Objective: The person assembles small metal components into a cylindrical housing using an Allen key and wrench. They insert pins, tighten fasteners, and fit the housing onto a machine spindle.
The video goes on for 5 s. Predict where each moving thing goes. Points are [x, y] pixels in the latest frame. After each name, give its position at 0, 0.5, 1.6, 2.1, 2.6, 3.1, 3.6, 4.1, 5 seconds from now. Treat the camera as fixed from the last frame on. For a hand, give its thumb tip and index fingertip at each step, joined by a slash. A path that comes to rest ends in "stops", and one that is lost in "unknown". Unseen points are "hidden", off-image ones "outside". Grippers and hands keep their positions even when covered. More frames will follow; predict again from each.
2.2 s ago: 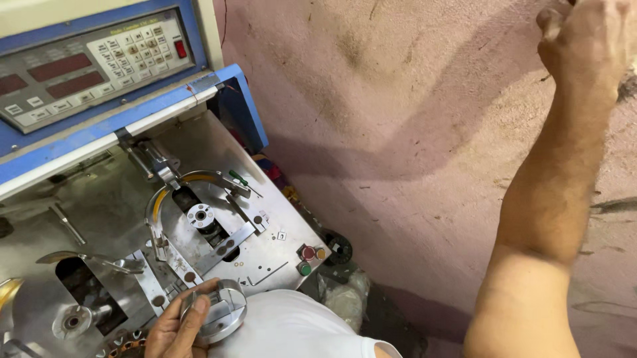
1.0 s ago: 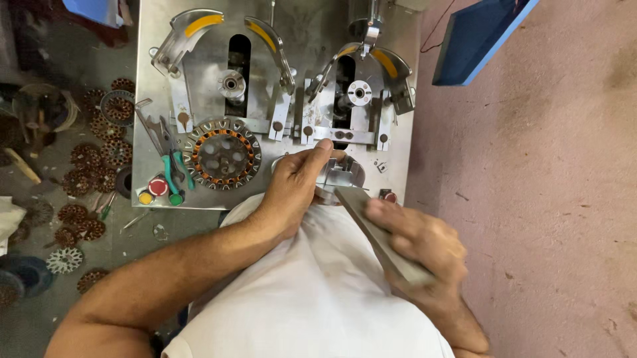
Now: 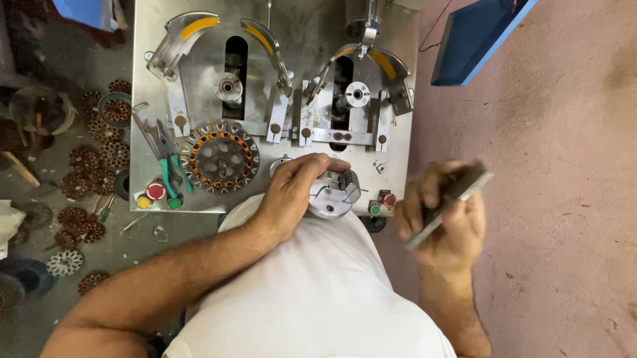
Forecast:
round steel housing: [332, 193] [334, 195] [293, 191] [307, 188] [265, 195] [281, 199] [292, 187] [285, 178] [287, 176]
flat metal file: [448, 207] [398, 202] outside hidden hidden hidden hidden hidden hidden
left hand: [322, 159]/[345, 163] [326, 159]/[341, 125] [306, 211]/[309, 188] [320, 210]/[316, 181] [267, 189]/[267, 168] [291, 207]/[285, 159] [287, 202]/[280, 179] [279, 188]/[272, 169] [280, 181]/[272, 166]
right hand: [435, 212]/[443, 181] [341, 207]/[379, 191] outside unknown

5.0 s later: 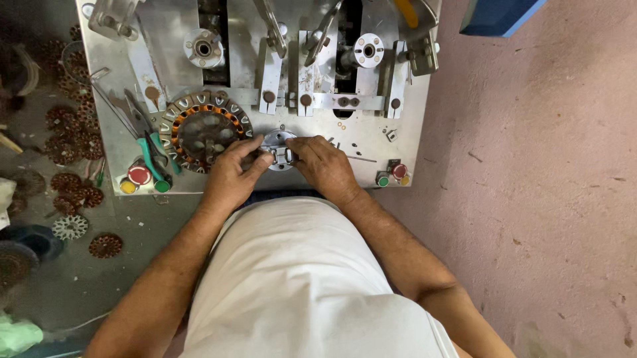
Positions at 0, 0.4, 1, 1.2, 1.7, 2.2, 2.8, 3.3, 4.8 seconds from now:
Allen key: [362, 159] [362, 159] [362, 159] [362, 159] [362, 159] [362, 159] [362, 159] [362, 159] [334, 163]
small black screw: [353, 150] [353, 150] [362, 149] [366, 156] [334, 174] [280, 181] [261, 180] hidden hidden
left hand: [271, 159]/[262, 139] [270, 161]/[261, 136] [283, 184]/[270, 130] [283, 184]/[273, 130] [280, 184]/[279, 129] [277, 180]/[283, 129] [273, 173]/[280, 128] stops
right hand: [296, 163]/[289, 141] [355, 156]/[358, 144] [364, 154]/[365, 146] [367, 156]/[366, 144] [337, 172]/[337, 165] [294, 177]/[293, 172] [276, 178]/[271, 171] [275, 175]/[274, 167] [347, 164]/[346, 159]

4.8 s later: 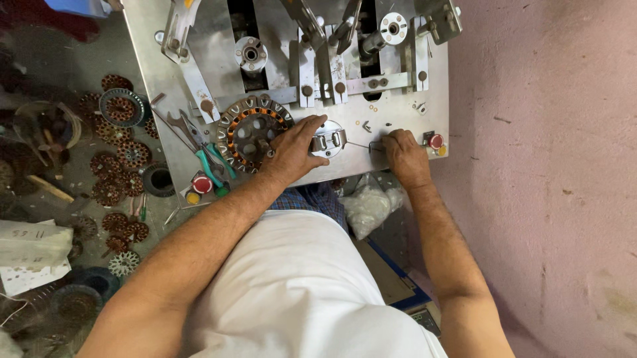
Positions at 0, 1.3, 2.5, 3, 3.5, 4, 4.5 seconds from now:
Allen key: [377, 145] [348, 155] [346, 170] [347, 155] [348, 167] [344, 158] [343, 172]
right hand: [387, 145]/[386, 140] [332, 160]/[340, 159] [325, 158]/[335, 157] [326, 161]/[332, 154] [326, 157]/[338, 157] [326, 157]/[337, 156] [327, 160]/[332, 156]

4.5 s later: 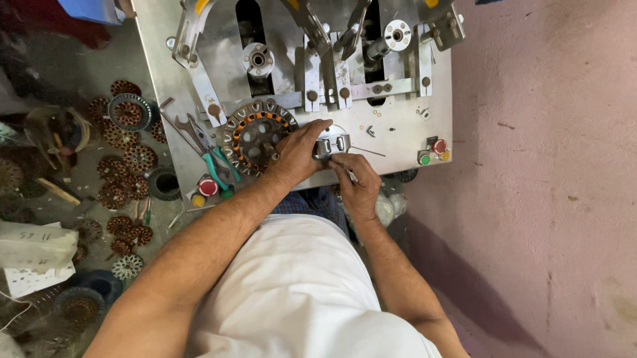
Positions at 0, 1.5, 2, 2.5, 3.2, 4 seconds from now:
Allen key: [349, 173] [399, 124] [378, 116] [361, 133] [358, 124] [354, 114]
small black screw: [370, 131] [370, 131] [372, 128] [346, 133] stops
left hand: [331, 166]/[330, 121] [342, 172]/[331, 120] [354, 163]/[334, 107] [362, 156]/[330, 117] [358, 152]/[329, 121] [359, 153]/[326, 123]
right hand: [333, 162]/[338, 158] [392, 135]/[398, 131] [371, 128]/[366, 119] [350, 134]/[348, 127] [352, 139]/[343, 131] [355, 122]/[353, 114]

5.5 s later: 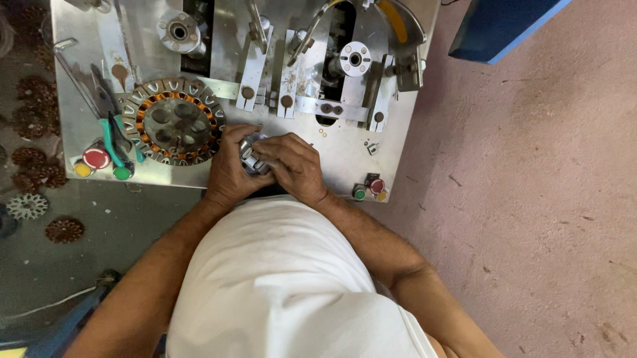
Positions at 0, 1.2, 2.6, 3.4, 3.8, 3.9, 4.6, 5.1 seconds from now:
Allen key: hidden [277, 161] [283, 153] [249, 174] [234, 184] [225, 188] [258, 188] [246, 173]
left hand: [277, 170]/[251, 129] [277, 170]/[247, 129] [260, 182]/[250, 130] [248, 179]/[263, 137] [251, 171]/[262, 134] [249, 173]/[262, 134] [236, 180]/[251, 134] [235, 176]/[236, 164]
right hand: [261, 155]/[262, 147] [264, 151]/[268, 143] [279, 173]/[282, 158] [267, 189]/[251, 170] [231, 180]/[237, 183] [228, 179]/[232, 183] [248, 177]/[252, 175] [233, 174]/[248, 170]

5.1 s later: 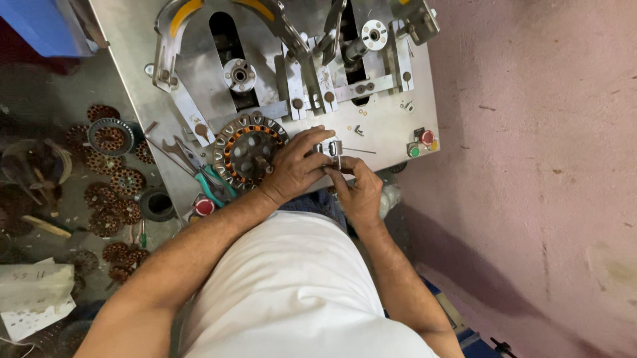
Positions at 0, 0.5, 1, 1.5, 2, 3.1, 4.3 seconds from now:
Allen key: [339, 162] [344, 167] [333, 158] [334, 160] hidden [329, 162] [336, 124]
left hand: [329, 170]/[328, 159] [334, 171]/[333, 160] [329, 166]/[322, 128] [338, 168]/[341, 142] [329, 169]/[336, 153] [330, 166]/[324, 134] [337, 165]/[329, 118]
right hand: [329, 168]/[340, 158] [341, 172]/[355, 160] [345, 156]/[362, 173] [344, 152]/[338, 178] [329, 161]/[348, 163] [334, 165]/[352, 169] [356, 120]/[351, 118]

